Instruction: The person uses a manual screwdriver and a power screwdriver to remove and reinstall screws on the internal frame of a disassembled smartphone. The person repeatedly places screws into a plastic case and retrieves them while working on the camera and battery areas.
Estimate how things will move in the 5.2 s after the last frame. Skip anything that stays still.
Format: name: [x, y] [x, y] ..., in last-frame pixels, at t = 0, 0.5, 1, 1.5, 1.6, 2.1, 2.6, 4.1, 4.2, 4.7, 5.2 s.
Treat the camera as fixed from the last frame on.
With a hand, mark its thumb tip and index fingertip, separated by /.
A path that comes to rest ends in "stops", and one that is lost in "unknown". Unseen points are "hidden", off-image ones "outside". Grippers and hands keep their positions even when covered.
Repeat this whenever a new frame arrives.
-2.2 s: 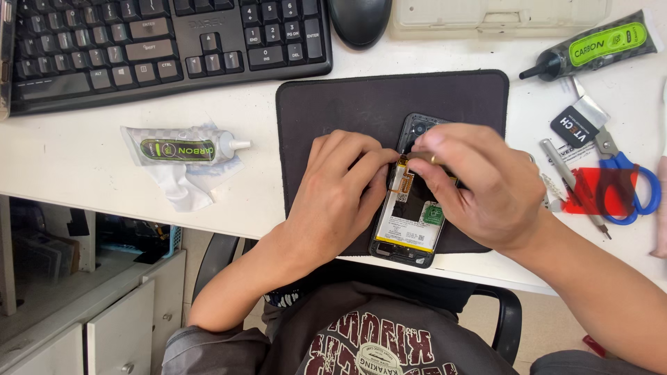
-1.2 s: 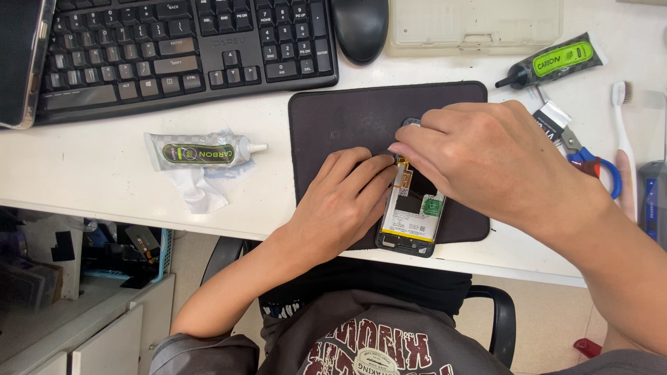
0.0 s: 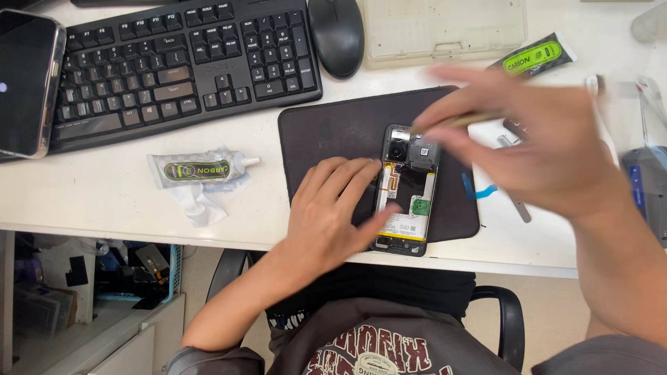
opened black smartphone: [406, 191] [390, 184] [355, 189] [361, 189] [361, 190] [361, 190] [360, 191] [367, 188] stops
gold precision screwdriver: [459, 121] [590, 50] outside outside outside outside outside [639, 6] [634, 7] [641, 7] [582, 32]
left hand: [393, 208]/[374, 161] [386, 227]/[392, 160] [378, 228]/[380, 164] [374, 228]/[379, 166] [376, 228]/[379, 166] [375, 229]/[378, 167] [373, 230]/[378, 169] [464, 12]/[472, 9] [467, 7]/[473, 5] outside [407, 134]/[416, 122]
right hand: [452, 142]/[454, 90] [583, 72]/[632, 13] outside outside outside outside outside outside outside outside [567, 34]/[608, 0]

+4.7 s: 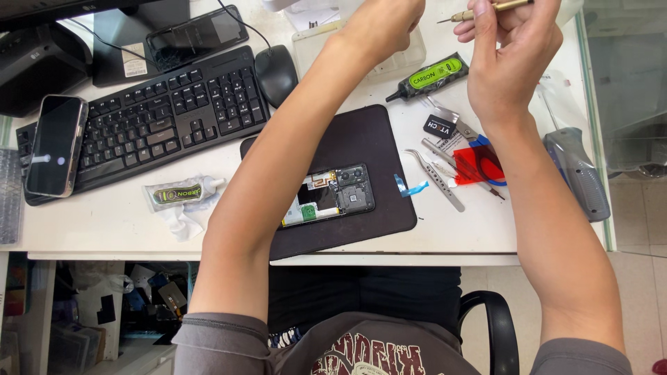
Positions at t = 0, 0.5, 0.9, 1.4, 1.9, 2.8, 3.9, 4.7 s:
opened black smartphone: [320, 196] [320, 196] [320, 196] [320, 196] [320, 196] [320, 196] [329, 185] [330, 189]
gold precision screwdriver: [482, 11] [441, 37] [387, 99] [376, 101] [374, 106] [373, 110] [386, 121] [371, 136]
left hand: [402, 27]/[407, 23] [346, 139]/[350, 129] [332, 141]/[340, 122] [323, 141]/[335, 121] [328, 144]/[338, 127] [324, 148]/[336, 129] [331, 172]/[353, 147] [341, 180]/[358, 158]
right hand: [485, 2]/outside [432, 41]/[449, 12] [374, 107]/[391, 60] [363, 115]/[379, 70] [361, 116]/[376, 89] [360, 117]/[378, 95] [375, 131]/[388, 91] [361, 153]/[361, 114]

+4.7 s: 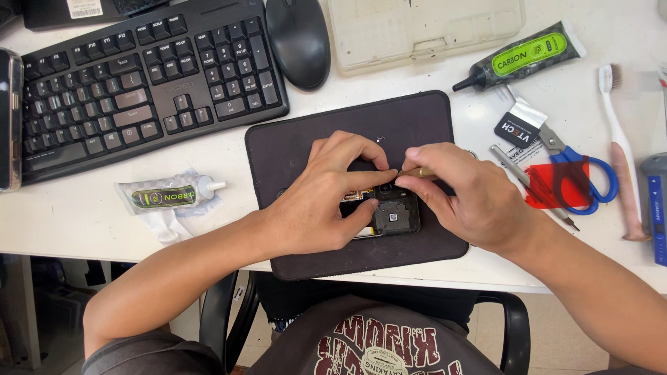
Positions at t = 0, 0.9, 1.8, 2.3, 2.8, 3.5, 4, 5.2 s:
gold precision screwdriver: [422, 172] hidden hidden hidden hidden [433, 165] [492, 97] [454, 133]
left hand: [371, 210]/[394, 183] [377, 246]/[385, 174] [374, 248]/[384, 173] [373, 245]/[384, 174] [374, 245]/[381, 174] [380, 210]/[373, 146] [380, 141]/[375, 137] [374, 161]/[361, 152]
right hand: [402, 183]/[417, 148] [412, 194]/[403, 173] [402, 189]/[401, 163] [405, 194]/[391, 166] [402, 192]/[390, 169] [415, 176]/[404, 115] [465, 103]/[521, 26] [435, 139]/[460, 74]

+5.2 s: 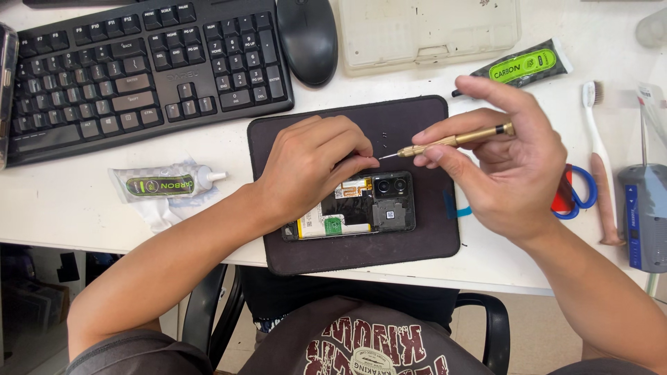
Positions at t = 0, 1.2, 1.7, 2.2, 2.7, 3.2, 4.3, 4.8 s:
gold precision screwdriver: [453, 141] [433, 167] [425, 172] [463, 178] [449, 182] [439, 181] hidden hidden
left hand: [374, 163]/[363, 154] [378, 170]/[365, 160] [376, 168]/[365, 159] [393, 204]/[404, 178] [395, 208]/[411, 183] [400, 209]/[417, 175] [379, 239]/[396, 173] [379, 238]/[398, 170]
right hand: [435, 145]/[462, 85] [417, 170]/[440, 125] [409, 171]/[430, 137] [444, 176]/[479, 137] [432, 186]/[454, 147] [419, 193]/[432, 154] [420, 187]/[422, 173] [417, 190]/[415, 162]

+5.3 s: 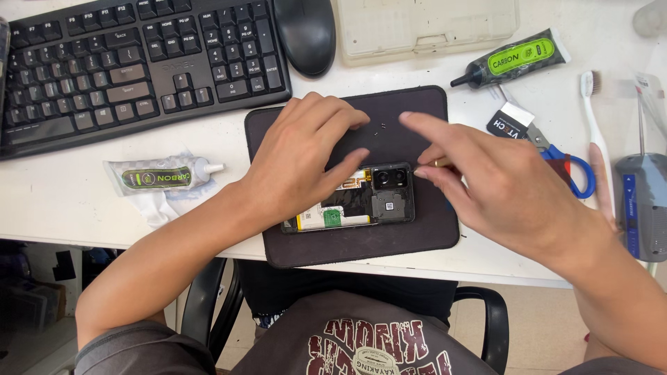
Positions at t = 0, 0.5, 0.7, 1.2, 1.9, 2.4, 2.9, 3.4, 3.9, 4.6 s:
gold precision screwdriver: [438, 162] [420, 128] [419, 120] [430, 117] [454, 116] [462, 122] [453, 145] [436, 159] [433, 160] [458, 180]
left hand: [364, 160]/[364, 122] [359, 149]/[365, 130] [365, 147]/[369, 130] [376, 143]/[376, 130] [374, 141]/[371, 130] [372, 139]/[366, 130] [383, 167]/[368, 157] [387, 174]/[370, 160] [388, 176]/[372, 163] [390, 199]/[407, 180]
right hand: [425, 177]/[406, 123] [406, 132]/[427, 86] [401, 119]/[420, 76] [416, 120]/[438, 71] [432, 118]/[466, 65] [441, 122]/[482, 69] [436, 151]/[472, 99] [420, 166]/[454, 120] [419, 167]/[451, 121] [441, 183]/[477, 148]

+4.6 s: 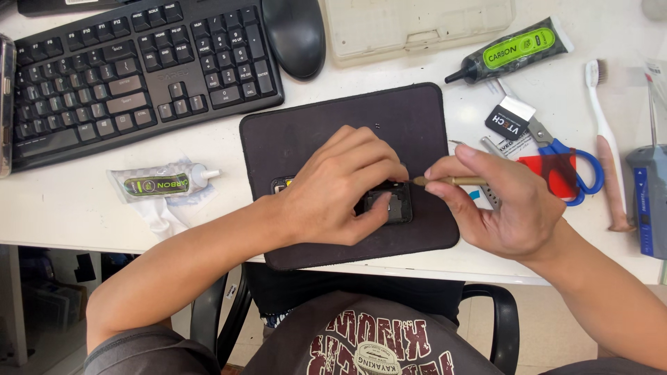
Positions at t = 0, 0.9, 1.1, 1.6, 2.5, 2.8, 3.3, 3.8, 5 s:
gold precision screwdriver: [450, 180] [441, 190] hidden hidden hidden hidden hidden [463, 98] [443, 156]
left hand: [383, 201]/[399, 181] [386, 205]/[406, 187] [391, 212]/[406, 187] [379, 234]/[395, 162] [382, 232]/[393, 161] [381, 232]/[396, 160] [383, 236]/[394, 160] [368, 141]/[377, 122] [375, 167]/[370, 153]
right hand: [434, 183]/[467, 147] [421, 193]/[440, 157] [419, 201]/[423, 180] [430, 197]/[412, 167] [420, 194]/[409, 158] [426, 197]/[412, 169] [422, 207]/[396, 158] [443, 98]/[481, 38] [426, 160]/[464, 103]

